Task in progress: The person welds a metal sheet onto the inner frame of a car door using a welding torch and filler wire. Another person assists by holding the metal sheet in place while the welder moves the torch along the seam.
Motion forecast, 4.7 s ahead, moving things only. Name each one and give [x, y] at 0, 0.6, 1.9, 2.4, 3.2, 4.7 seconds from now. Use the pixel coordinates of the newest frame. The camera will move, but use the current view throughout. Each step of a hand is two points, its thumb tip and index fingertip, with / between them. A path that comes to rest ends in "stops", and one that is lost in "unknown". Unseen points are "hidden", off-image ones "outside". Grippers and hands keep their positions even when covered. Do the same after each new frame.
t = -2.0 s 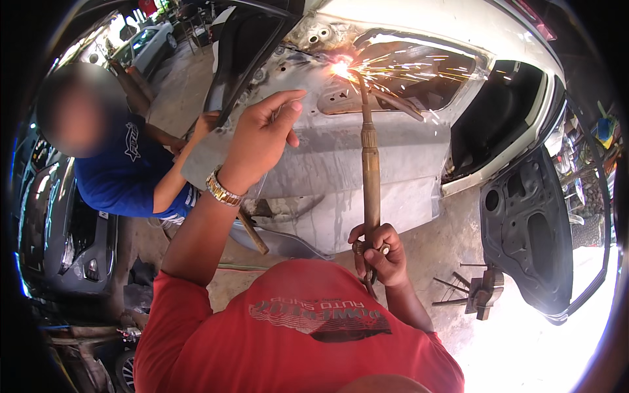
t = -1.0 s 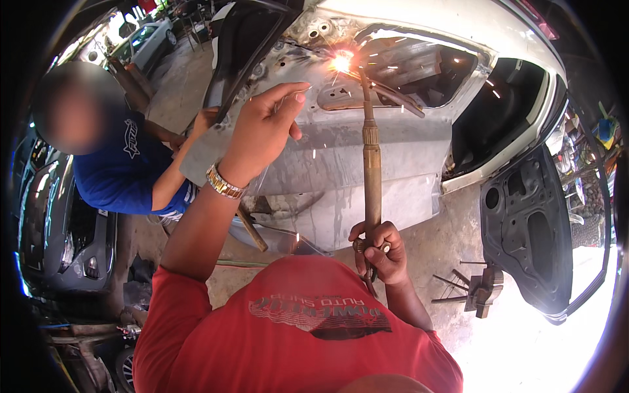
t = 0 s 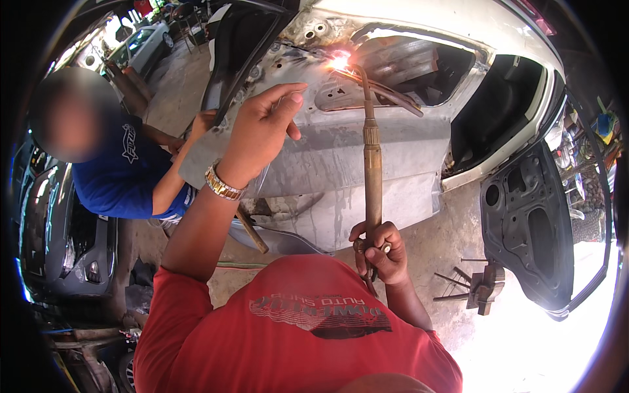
brass welding torch: [372, 168] [373, 167] [388, 173] [410, 178] [376, 163] [377, 163]
coiled filler wire: [269, 143] [268, 143] [278, 206] [259, 168] [263, 131] [263, 127]
left hand: [302, 98]/[305, 91] [301, 97]/[305, 91] [263, 169]/[282, 154] [254, 166]/[265, 156] [269, 118]/[278, 117] [273, 113]/[278, 115]
right hand: [368, 249]/[378, 245] [369, 250]/[378, 245] [388, 269]/[396, 257] [403, 275]/[410, 263] [389, 246]/[394, 235] [380, 248]/[393, 235]

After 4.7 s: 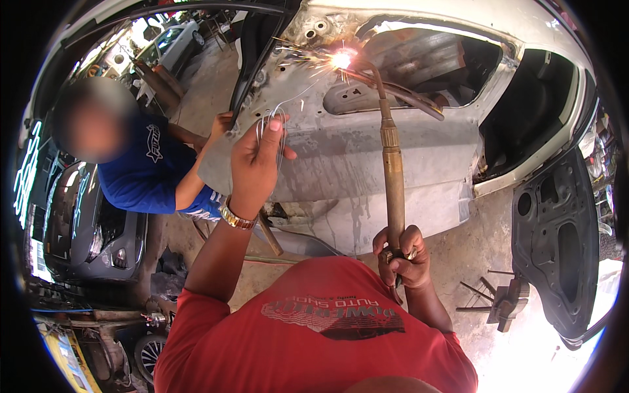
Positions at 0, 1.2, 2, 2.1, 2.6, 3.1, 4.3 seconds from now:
brass welding torch: [393, 170] [391, 169] [391, 171] [391, 173] [382, 175] [370, 175] [371, 175]
coiled filler wire: [269, 133] [268, 129] [267, 123] [266, 120] [263, 86] [248, 75] [252, 62]
left hand: [276, 119]/[287, 119] [274, 118]/[286, 117] [277, 114]/[286, 113] [278, 112]/[285, 111] [277, 92]/[273, 91] [242, 89]/[252, 43] [245, 77]/[262, 51]
right hand: [391, 262]/[406, 249] [389, 263]/[403, 247] [388, 264]/[403, 249] [387, 266]/[402, 253] [357, 273]/[376, 262] [343, 271]/[363, 259] [342, 272]/[363, 261]

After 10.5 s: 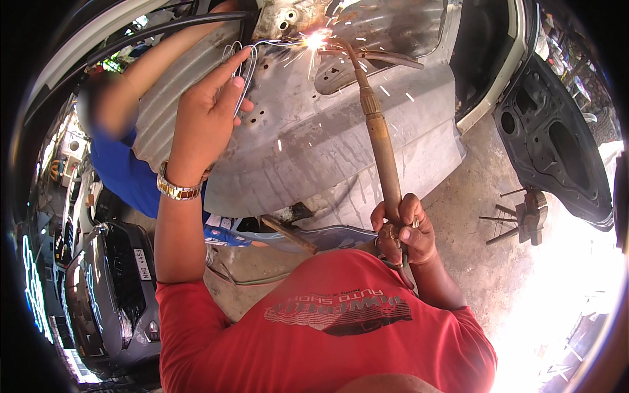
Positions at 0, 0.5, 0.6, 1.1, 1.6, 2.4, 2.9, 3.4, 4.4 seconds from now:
brass welding torch: [380, 139] [380, 137] [380, 137] [380, 137] [380, 136] [425, 143] [401, 141] [390, 138] [391, 135]
coiled filler wire: [243, 66] [243, 65] [245, 65] [244, 64] [249, 65] [269, 105] [256, 89] [265, 82] [265, 80]
left hand: [241, 80]/[251, 54] [242, 78]/[250, 52] [242, 78]/[251, 52] [243, 77]/[252, 51] [247, 80]/[255, 53] [264, 128]/[271, 99] [246, 115]/[249, 78] [252, 113]/[261, 72] [253, 111]/[261, 70]

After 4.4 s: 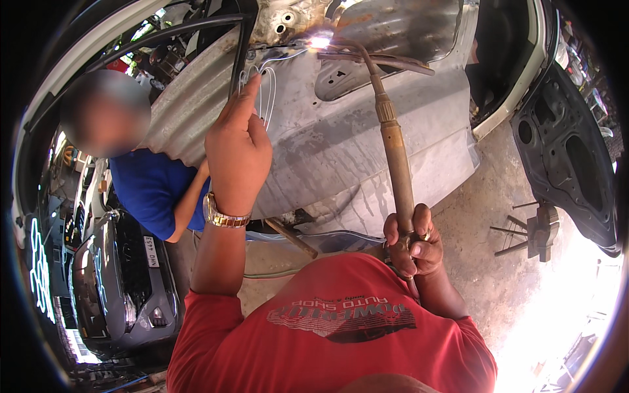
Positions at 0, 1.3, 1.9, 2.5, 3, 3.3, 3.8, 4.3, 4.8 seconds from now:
left hand: [250, 119]/[257, 77] [250, 112]/[258, 73] [252, 113]/[260, 72] [253, 112]/[261, 73] [254, 111]/[262, 72] [254, 105]/[263, 68] stops

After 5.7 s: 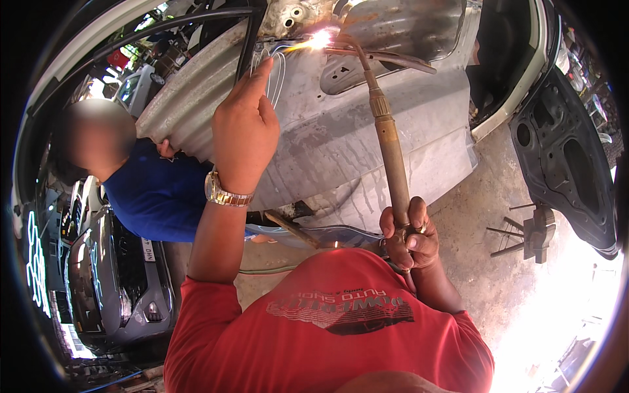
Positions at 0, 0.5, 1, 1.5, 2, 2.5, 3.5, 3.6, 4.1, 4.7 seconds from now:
brass welding torch: [389, 141] [391, 141] [391, 141] [391, 141] [393, 141] [394, 142] [395, 146] [401, 151] [393, 145] [387, 141]
coiled filler wire: [273, 71] [275, 69] [279, 68] [279, 69] [282, 66] [284, 65] [289, 97] [306, 119] [366, 138] [361, 135]
left hand: [262, 94]/[273, 58] [264, 95]/[274, 61] [267, 93]/[278, 59] [268, 90]/[279, 57] [271, 90]/[280, 57] [273, 89]/[282, 55] [276, 116]/[280, 74] [301, 132]/[299, 94] [399, 180]/[398, 137] [390, 171]/[389, 131]

